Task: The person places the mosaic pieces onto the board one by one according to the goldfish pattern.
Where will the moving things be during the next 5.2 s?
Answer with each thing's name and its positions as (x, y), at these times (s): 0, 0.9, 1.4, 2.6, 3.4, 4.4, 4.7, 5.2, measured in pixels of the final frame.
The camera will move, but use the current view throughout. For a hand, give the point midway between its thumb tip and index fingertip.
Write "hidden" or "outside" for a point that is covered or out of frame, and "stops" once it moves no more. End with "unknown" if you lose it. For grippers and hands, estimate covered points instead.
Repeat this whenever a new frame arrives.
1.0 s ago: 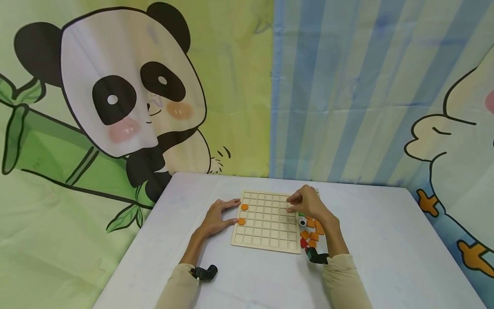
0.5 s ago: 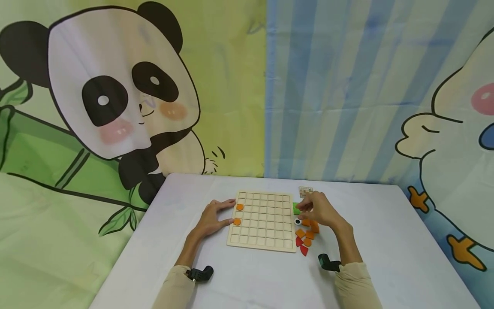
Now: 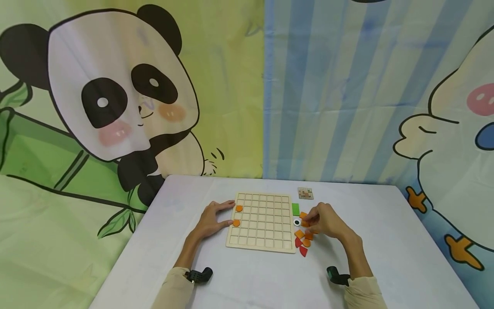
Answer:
orange round mosaic piece: (306, 243) (306, 243) (306, 243) (308, 241) (304, 236) (295, 235) (291, 234) (285, 232)
right hand: (303, 227) (304, 243) (304, 245) (306, 243) (301, 239) (292, 237) (289, 237) (282, 235)

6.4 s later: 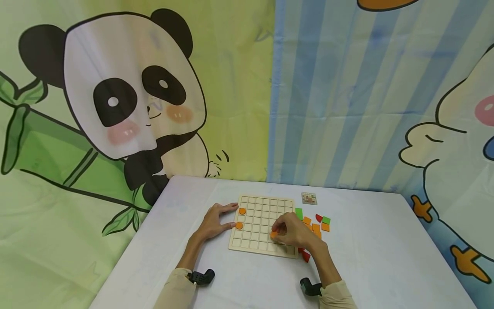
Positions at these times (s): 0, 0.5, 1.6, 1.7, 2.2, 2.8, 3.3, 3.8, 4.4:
orange round mosaic piece: (274, 235) (267, 235) (256, 235) (255, 235) (251, 235) (248, 234) stops
right hand: (270, 237) (264, 237) (252, 237) (251, 237) (247, 238) (244, 236) stops

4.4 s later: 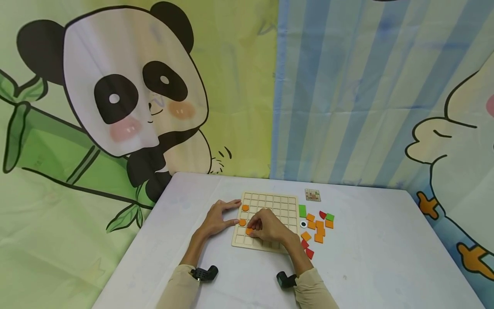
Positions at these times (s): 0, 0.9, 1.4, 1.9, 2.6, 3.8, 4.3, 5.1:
right hand: (246, 232) (258, 232) (267, 231) (279, 232) (297, 235) (302, 247) stops

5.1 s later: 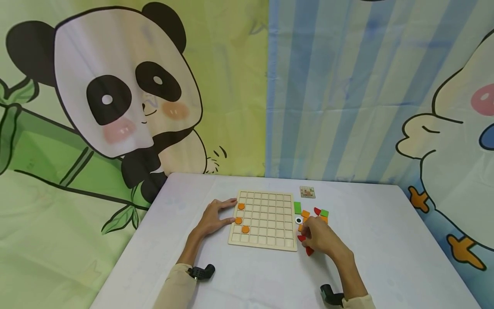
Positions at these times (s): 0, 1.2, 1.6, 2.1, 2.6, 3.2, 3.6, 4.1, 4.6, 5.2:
red quarter-circle mosaic piece: (301, 238) (295, 234) (291, 232) (284, 231) (279, 230) (270, 231) (265, 230) (259, 230) (255, 229) (254, 229)
right hand: (301, 243) (294, 238) (288, 236) (283, 236) (277, 235) (267, 235) (263, 235) (257, 234) (253, 234) (252, 233)

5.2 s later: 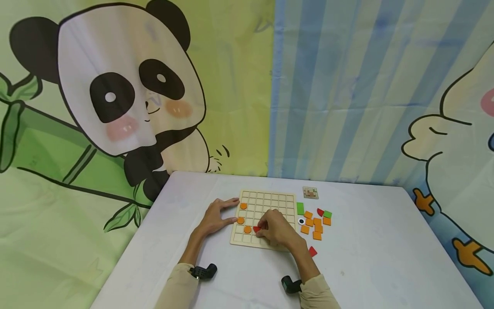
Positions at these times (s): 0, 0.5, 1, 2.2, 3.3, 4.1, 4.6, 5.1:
right hand: (254, 233) (254, 233) (258, 233) (291, 224) (300, 223) stops

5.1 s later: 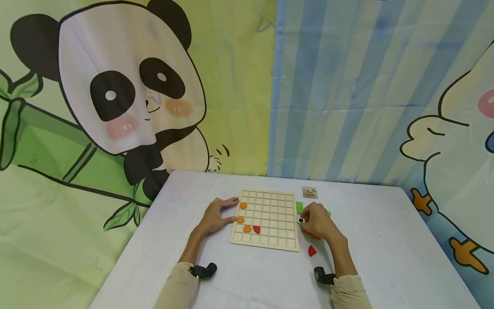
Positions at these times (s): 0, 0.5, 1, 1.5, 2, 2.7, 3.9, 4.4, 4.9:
black and white eye mosaic piece: (301, 220) (299, 221) (296, 221) (292, 222) (286, 222) (279, 222) (270, 222) (268, 221) (264, 221)
right hand: (300, 222) (299, 223) (295, 224) (290, 225) (284, 225) (277, 225) (268, 225) (266, 224) (262, 223)

